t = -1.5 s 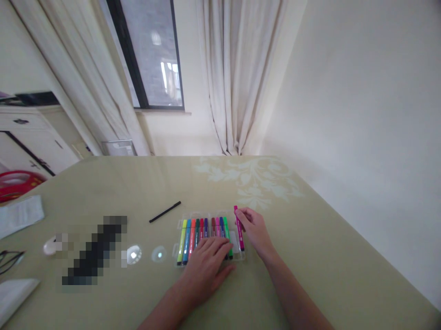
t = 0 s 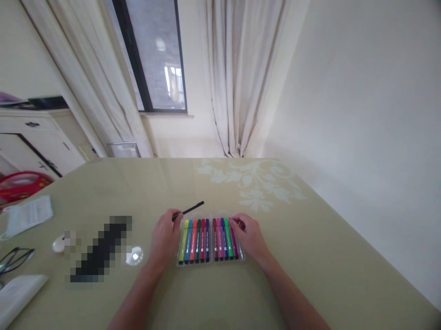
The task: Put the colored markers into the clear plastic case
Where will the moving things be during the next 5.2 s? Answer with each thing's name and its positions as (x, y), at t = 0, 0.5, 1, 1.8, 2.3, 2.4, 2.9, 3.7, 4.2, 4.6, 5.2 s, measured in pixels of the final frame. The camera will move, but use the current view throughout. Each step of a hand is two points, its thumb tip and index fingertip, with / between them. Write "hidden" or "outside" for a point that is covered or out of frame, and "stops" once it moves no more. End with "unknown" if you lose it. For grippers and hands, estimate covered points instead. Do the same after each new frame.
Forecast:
black marker: (188, 210) (222, 232) (229, 234) (238, 239) (238, 236) (238, 236) hidden hidden hidden hidden hidden
clear plastic marker case: (211, 239) (211, 239) (211, 239) (211, 239) (211, 239) (210, 238) (211, 229) (220, 233) (217, 231) (216, 230) (214, 228)
left hand: (181, 217)/(182, 217) (219, 242)/(221, 241) (222, 246)/(226, 245) (227, 258)/(238, 247) (195, 224)/(190, 228) (188, 223)/(180, 227) (210, 231)/(208, 218) (215, 244)/(219, 224) (216, 241)/(217, 222) (214, 241)/(215, 222) (211, 237)/(214, 216)
right hand: (230, 220)/(228, 224) (229, 220)/(229, 216) (233, 214)/(229, 216) (234, 223)/(234, 226) (240, 215)/(238, 218) (239, 215)/(238, 219) (227, 218)/(221, 213) (217, 227)/(215, 236) (215, 233)/(212, 235) (215, 233)/(209, 234) (213, 234)/(208, 236)

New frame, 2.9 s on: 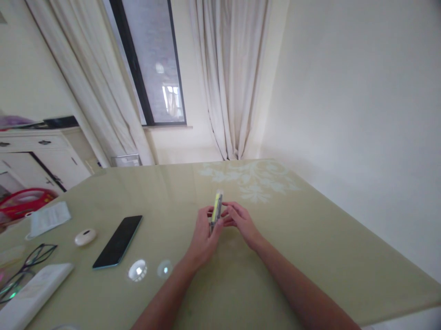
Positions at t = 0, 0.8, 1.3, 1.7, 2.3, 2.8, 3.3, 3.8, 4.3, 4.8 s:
clear plastic marker case: (216, 213) (224, 218) (222, 216) (221, 216) (219, 214) (220, 212) (224, 213) (223, 212) (223, 211) (226, 217)
left hand: (216, 216)/(213, 208) (220, 232)/(223, 213) (221, 228)/(221, 212) (219, 228)/(219, 212) (217, 225)/(218, 207) (220, 224)/(219, 205) (222, 226)/(222, 209) (221, 227)/(222, 208) (221, 227)/(221, 207) (222, 231)/(226, 210)
right hand: (229, 204)/(224, 204) (222, 214)/(220, 224) (220, 218)/(217, 223) (220, 218)/(215, 223) (218, 218)/(214, 224) (218, 218)/(213, 220) (220, 217)/(213, 216) (220, 218)/(215, 215) (223, 214)/(216, 212) (236, 200)/(226, 203)

